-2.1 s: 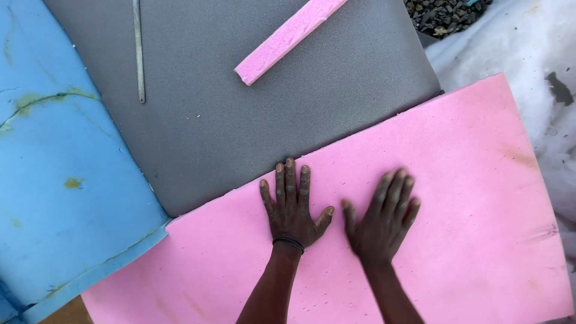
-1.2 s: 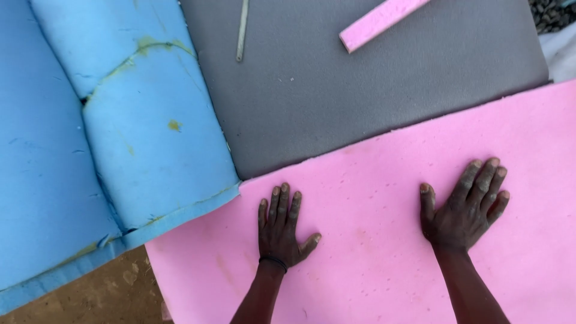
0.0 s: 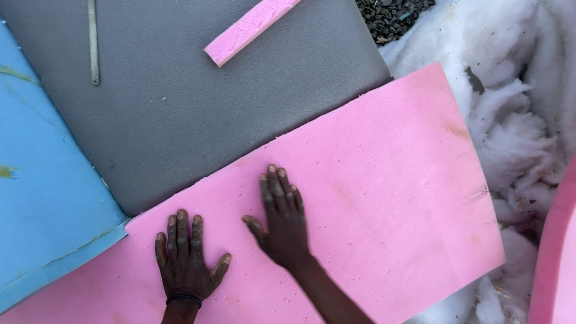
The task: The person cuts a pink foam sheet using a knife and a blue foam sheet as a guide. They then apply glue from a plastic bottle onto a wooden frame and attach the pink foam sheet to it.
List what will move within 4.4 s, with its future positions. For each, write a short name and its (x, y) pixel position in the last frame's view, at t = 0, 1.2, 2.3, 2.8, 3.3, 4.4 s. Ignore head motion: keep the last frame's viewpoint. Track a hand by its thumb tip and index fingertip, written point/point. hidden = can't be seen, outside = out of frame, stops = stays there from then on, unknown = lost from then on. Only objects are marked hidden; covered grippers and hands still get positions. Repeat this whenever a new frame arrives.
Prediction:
large pink foam sheet: (292, 243) (306, 233) (307, 234) (283, 254) (265, 260) (283, 262)
left hand: (228, 254)/(196, 217) (229, 252)/(198, 216) (234, 251)/(202, 216) (231, 251)/(198, 216) (230, 262)/(186, 221) (202, 277)/(204, 256)
right hand: (244, 216)/(262, 177) (379, 114)/(426, 93) (277, 154)/(323, 122) (265, 157)/(306, 124) (241, 261)/(261, 226) (232, 298)/(246, 233)

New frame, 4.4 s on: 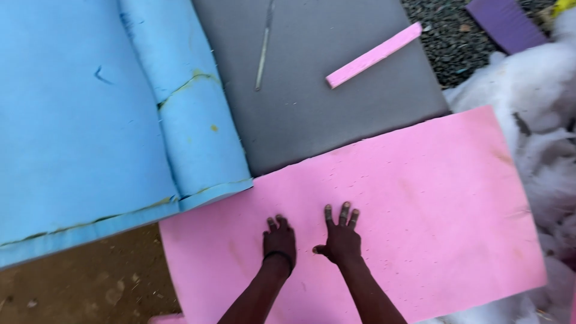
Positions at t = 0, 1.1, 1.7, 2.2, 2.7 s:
large pink foam sheet: (351, 234) (366, 235) (358, 233) (360, 229) (368, 229)
left hand: (285, 237)/(286, 224) (286, 247)/(288, 228) (298, 240)/(288, 183) (285, 214)/(285, 185) (285, 207)/(287, 187)
right hand: (312, 250)/(329, 204) (330, 243)/(340, 198) (358, 224)/(364, 172) stops

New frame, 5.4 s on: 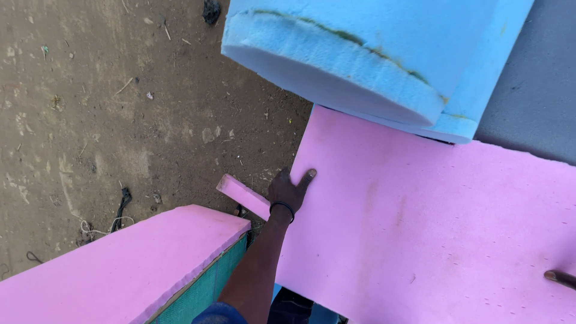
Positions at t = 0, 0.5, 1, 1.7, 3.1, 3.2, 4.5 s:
large pink foam sheet: (477, 248) (481, 246) (494, 260) (527, 260) (551, 287) (534, 273) (544, 287)
left hand: (312, 172)/(292, 178) (308, 166)/(285, 167) (307, 163)/(290, 167) (306, 165)/(284, 168) (456, 195)/(435, 159) (458, 192)/(433, 157) (479, 209)/(523, 177)

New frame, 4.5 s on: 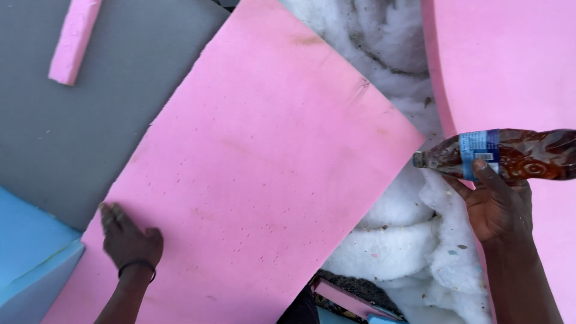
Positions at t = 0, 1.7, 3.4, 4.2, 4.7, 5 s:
large pink foam sheet: (229, 198) (335, 247) (311, 279) stops
plastic glue bottle with blue label: (504, 155) (223, 71) (177, 140) (104, 232) (111, 244) (191, 176)
left hand: (147, 231)/(112, 205) outside outside (194, 259)/(156, 246) (205, 272)/(153, 265) (200, 268)/(148, 268)
right hand: (474, 164)/(487, 155) (201, 79)/(234, 58) (167, 148)/(189, 154) (102, 237)/(99, 232) (109, 252)/(114, 244) (177, 185)/(203, 170)

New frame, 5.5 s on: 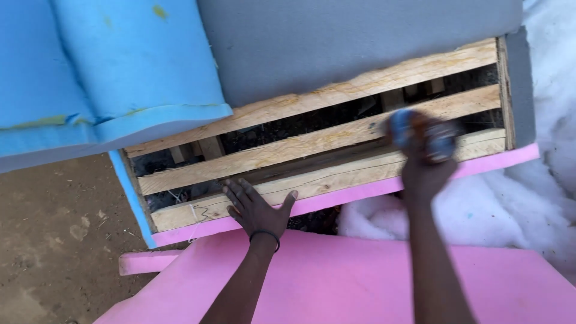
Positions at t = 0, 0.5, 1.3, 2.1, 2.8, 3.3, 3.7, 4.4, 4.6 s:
plastic glue bottle with blue label: (421, 134) (538, 106) outside outside outside outside (474, 214) (498, 208) (418, 223)
left hand: (297, 196)/(242, 180) (330, 186)/(266, 176) (326, 186)/(262, 180) stops
right hand: (410, 134)/(428, 124) (522, 101)/(558, 103) outside outside outside outside (464, 209)/(471, 213) (489, 200)/(508, 207) (411, 218)/(417, 220)

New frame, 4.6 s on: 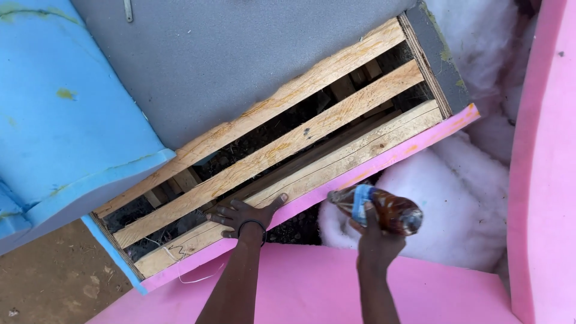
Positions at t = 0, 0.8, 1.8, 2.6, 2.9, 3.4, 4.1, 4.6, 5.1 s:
plastic glue bottle with blue label: (378, 208) (395, 200) (318, 227) (244, 244) (233, 243) (257, 222) (186, 281) (44, 276) (26, 270)
left hand: (287, 196)/(227, 202) (270, 200)/(237, 202) (213, 260)/(204, 245) (251, 269)/(210, 221) (234, 285)/(227, 251) (257, 266)/(248, 238) (193, 319)/(170, 307) (135, 295)/(140, 283) (134, 302)/(137, 285)
right hand: (368, 205)/(380, 205) (382, 197)/(405, 199) (310, 228)/(326, 225) (221, 255)/(238, 227) (202, 266)/(221, 214) (232, 225)/(248, 219) (179, 301)/(180, 267) (44, 285)/(30, 271) (33, 270)/(5, 273)

